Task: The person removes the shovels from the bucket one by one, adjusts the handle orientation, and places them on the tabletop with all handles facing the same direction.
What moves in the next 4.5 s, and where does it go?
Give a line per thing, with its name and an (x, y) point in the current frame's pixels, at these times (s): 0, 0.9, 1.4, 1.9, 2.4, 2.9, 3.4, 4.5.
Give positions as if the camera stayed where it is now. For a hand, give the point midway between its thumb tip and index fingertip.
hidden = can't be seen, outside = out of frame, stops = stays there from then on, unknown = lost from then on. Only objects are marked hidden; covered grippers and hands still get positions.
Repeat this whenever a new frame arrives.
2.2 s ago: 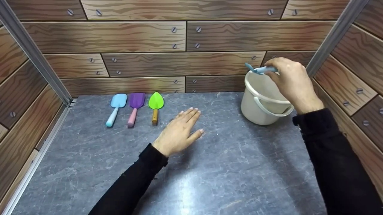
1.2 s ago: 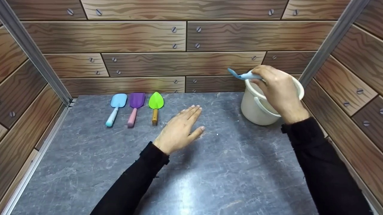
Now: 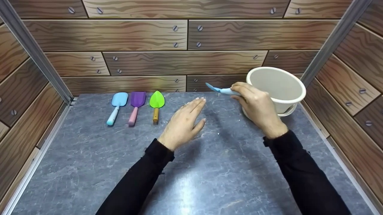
light blue square-blade shovel: (223, 91) (210, 102) (208, 107) (207, 110) (204, 110) (197, 107) (191, 105) (182, 96)
left hand: (210, 112) (214, 109) (217, 110) (215, 113) (210, 113) (202, 111) (197, 110) (189, 101)
right hand: (235, 96) (224, 108) (220, 112) (217, 115) (219, 115) (217, 125) (214, 135) (213, 138)

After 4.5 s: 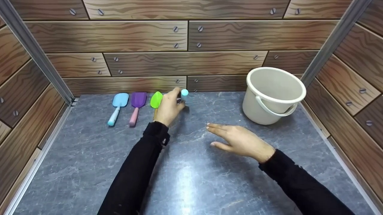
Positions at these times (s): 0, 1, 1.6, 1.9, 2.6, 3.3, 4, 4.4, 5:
light blue square-blade shovel: (183, 96) (178, 94) (181, 94) (181, 99) (179, 102) stops
left hand: (190, 102) (186, 98) (191, 95) (192, 101) (189, 115) (187, 120) (192, 117) (198, 115) (206, 115)
right hand: (213, 138) (213, 140) (214, 140) (214, 140) (213, 144) (212, 148) (215, 141) (220, 130) (231, 110)

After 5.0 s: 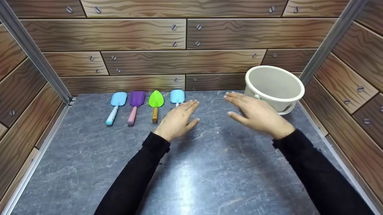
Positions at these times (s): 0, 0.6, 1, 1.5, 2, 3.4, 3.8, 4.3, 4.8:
light blue pointed shovel: hidden hidden hidden hidden hidden hidden (268, 93) (269, 87) (266, 82)
left hand: (204, 114) (213, 119) (219, 124) (227, 132) unknown
right hand: (230, 108) (245, 92) (255, 87) (263, 88) (264, 95) (273, 101) (274, 94) (276, 87) (275, 81)

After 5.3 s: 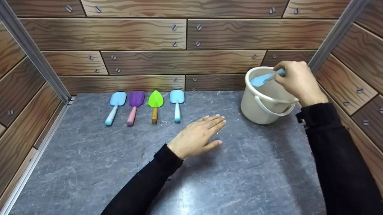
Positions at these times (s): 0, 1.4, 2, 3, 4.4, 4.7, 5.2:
light blue pointed shovel: (266, 78) (263, 69) (252, 75) (236, 89) (217, 104) (216, 107) (214, 111)
left hand: (228, 134) (225, 131) (222, 127) (222, 118) (226, 112) (224, 113) (218, 115)
right hand: (279, 77) (277, 71) (264, 79) (247, 95) (227, 111) (224, 113) (222, 115)

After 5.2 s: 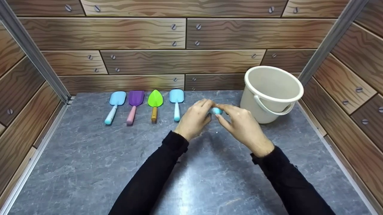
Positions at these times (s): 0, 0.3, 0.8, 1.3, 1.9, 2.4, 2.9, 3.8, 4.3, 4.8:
light blue pointed shovel: (214, 110) (208, 108) (203, 101) (199, 101) (196, 104) stops
left hand: (217, 114) (211, 112) (208, 106) (205, 107) (206, 120) (208, 124) (209, 122) (213, 116) (218, 120) (223, 125)
right hand: (221, 114) (224, 116) (225, 119) (225, 120) (224, 123) (224, 125) (229, 116) (253, 88) (261, 91) (265, 97)

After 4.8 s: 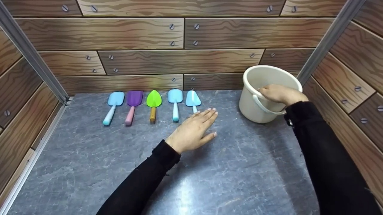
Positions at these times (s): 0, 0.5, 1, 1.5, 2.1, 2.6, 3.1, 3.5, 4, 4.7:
light blue shovel with teal-tipped handle: hidden hidden hidden hidden hidden (266, 86) (266, 81) (267, 78) (265, 75) (256, 76)
right hand: (263, 96) (265, 101) (269, 106) (272, 110) (267, 94) (270, 85) (275, 80) (276, 78) (276, 78) (265, 86)

